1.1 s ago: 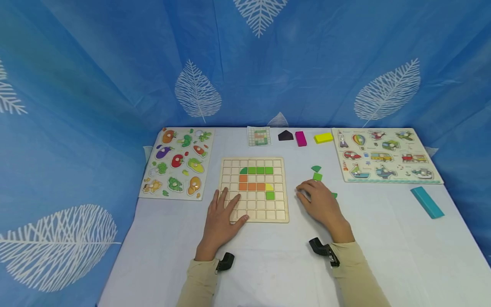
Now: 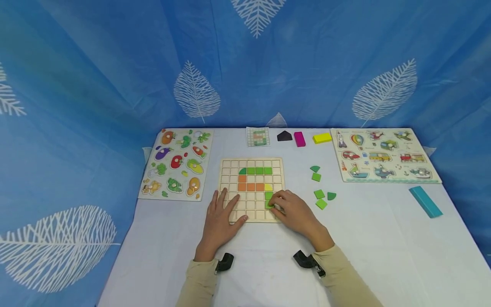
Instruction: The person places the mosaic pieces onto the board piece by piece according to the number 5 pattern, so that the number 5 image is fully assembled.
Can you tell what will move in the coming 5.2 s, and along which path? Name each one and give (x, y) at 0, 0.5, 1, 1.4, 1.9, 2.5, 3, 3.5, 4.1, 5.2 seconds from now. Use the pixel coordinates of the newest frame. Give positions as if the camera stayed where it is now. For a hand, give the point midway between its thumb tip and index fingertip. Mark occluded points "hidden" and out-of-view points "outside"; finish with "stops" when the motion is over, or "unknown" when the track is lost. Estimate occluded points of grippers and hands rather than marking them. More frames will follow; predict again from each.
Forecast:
dark green quarter-circle tile: (331, 196) (331, 196) (331, 196) (331, 196) (331, 196) (310, 199) (271, 216) stops
light green square tile: (321, 204) (321, 204) (321, 204) (321, 204) (321, 204) (321, 204) (321, 204) (321, 204) (321, 204) (311, 202)
right hand: (272, 209) (271, 210) (283, 207) (325, 197) (332, 197) (309, 200) (271, 219) (270, 218) (285, 214) (313, 208)

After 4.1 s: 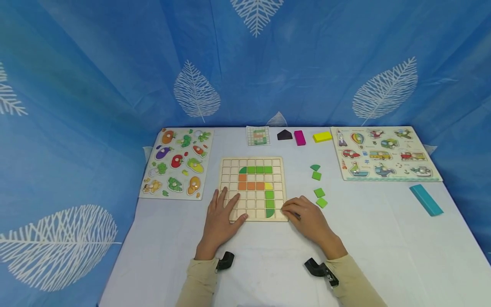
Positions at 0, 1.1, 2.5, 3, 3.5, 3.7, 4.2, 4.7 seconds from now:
light green square tile: (321, 202) (311, 201) (259, 214) stops
light green square tile: (319, 193) (319, 193) (319, 193) (319, 193) (318, 192) (319, 193) (289, 199) (251, 214)
right hand: (285, 213) (313, 207) (262, 219) (285, 206) (321, 192) (320, 194) (289, 200) (251, 217)

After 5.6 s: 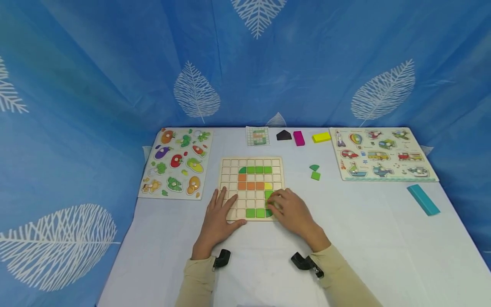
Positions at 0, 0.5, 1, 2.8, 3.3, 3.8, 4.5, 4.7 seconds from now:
dark green quarter-circle tile: (314, 167) (315, 167) (305, 169) (242, 212) stops
right hand: (271, 204) (315, 167) (307, 169) (240, 215) (242, 214) (261, 209) (320, 175) (319, 175)

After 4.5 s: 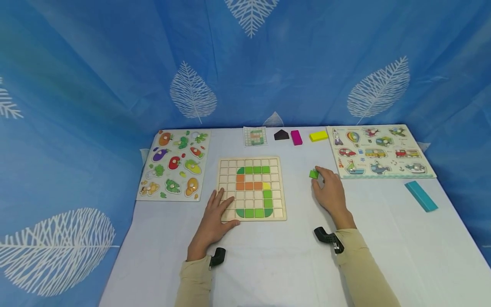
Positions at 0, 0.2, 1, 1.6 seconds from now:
light green square tile: (314, 174) (314, 175) (245, 200) (240, 203)
right hand: (318, 173) (317, 174) (246, 205) (239, 208)

